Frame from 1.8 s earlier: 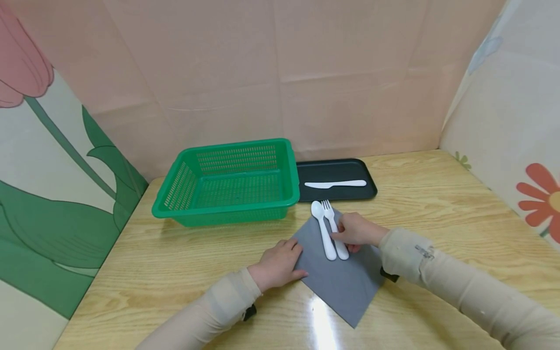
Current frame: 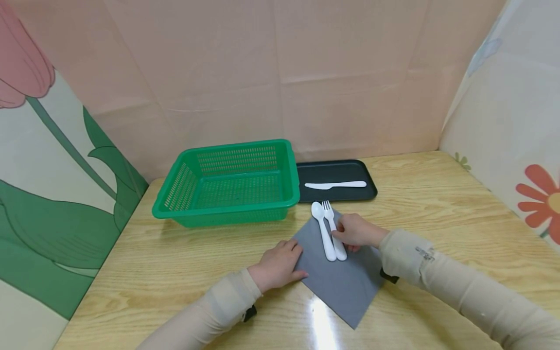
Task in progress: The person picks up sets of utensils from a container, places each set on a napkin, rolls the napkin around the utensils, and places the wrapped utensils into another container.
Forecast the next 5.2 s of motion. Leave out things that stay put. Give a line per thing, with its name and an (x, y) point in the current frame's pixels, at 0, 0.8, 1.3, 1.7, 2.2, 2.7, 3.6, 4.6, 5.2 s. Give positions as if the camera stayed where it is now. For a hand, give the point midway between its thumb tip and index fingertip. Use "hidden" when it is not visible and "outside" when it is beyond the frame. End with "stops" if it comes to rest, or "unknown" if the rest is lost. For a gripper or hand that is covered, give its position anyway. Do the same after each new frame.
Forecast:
right hand: (347, 237) (353, 219) (360, 206) (364, 197) (367, 189) (368, 184) stops

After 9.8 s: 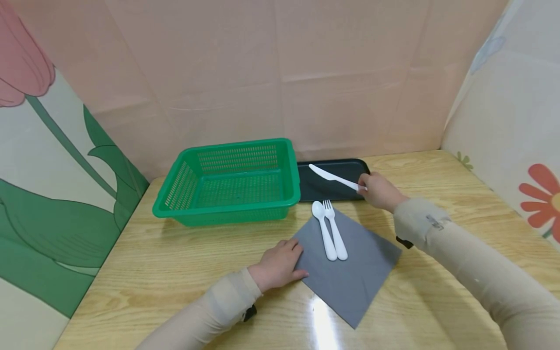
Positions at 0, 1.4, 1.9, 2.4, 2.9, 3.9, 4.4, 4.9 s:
white plastic knife: (338, 179) (341, 190) (343, 193) (346, 198) (345, 204) (348, 215) (347, 219) (347, 224)
right hand: (370, 189) (372, 205) (372, 212) (370, 220) (368, 226) (366, 235) (366, 241) (365, 246)

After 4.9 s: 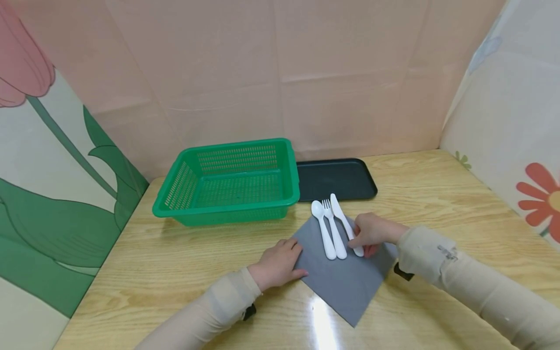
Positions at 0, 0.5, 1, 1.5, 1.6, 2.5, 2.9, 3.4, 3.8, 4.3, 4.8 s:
left hand: (314, 261) (315, 261) (315, 262) (314, 261) (315, 261) (315, 261) (314, 261) (314, 261) (314, 261) (320, 274) (321, 281)
right hand: (364, 245) (365, 249) (365, 250) (365, 251) (365, 252) (358, 248) (357, 246) (358, 245) (362, 246) (376, 266) (381, 280)

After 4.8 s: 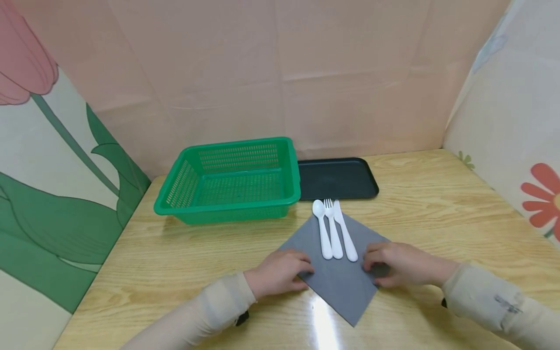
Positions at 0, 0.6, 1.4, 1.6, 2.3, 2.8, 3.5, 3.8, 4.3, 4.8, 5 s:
gray cloth napkin: (340, 263) (340, 263) (339, 264) (339, 263) (337, 264) (333, 250) (330, 244) stops
left hand: (321, 280) (321, 280) (326, 277) (325, 275) (317, 265) (316, 261) (314, 255) stops
right hand: (382, 280) (380, 278) (376, 268) (375, 265) (371, 274) (370, 260) (371, 254) stops

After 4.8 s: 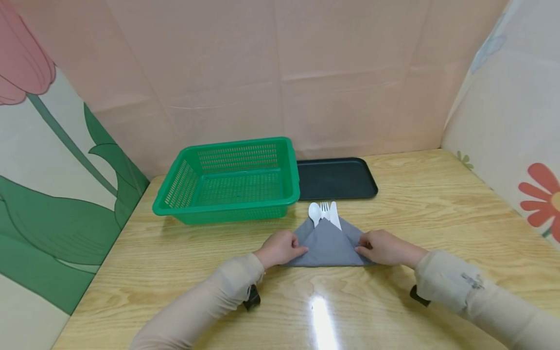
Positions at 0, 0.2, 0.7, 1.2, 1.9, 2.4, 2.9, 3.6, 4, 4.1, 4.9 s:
left hand: (311, 253) (311, 254) (316, 248) (319, 251) (323, 252) (325, 251) (326, 250) (328, 252) (329, 251) (331, 251) (334, 249)
right hand: (370, 254) (370, 254) (367, 249) (363, 250) (359, 250) stops

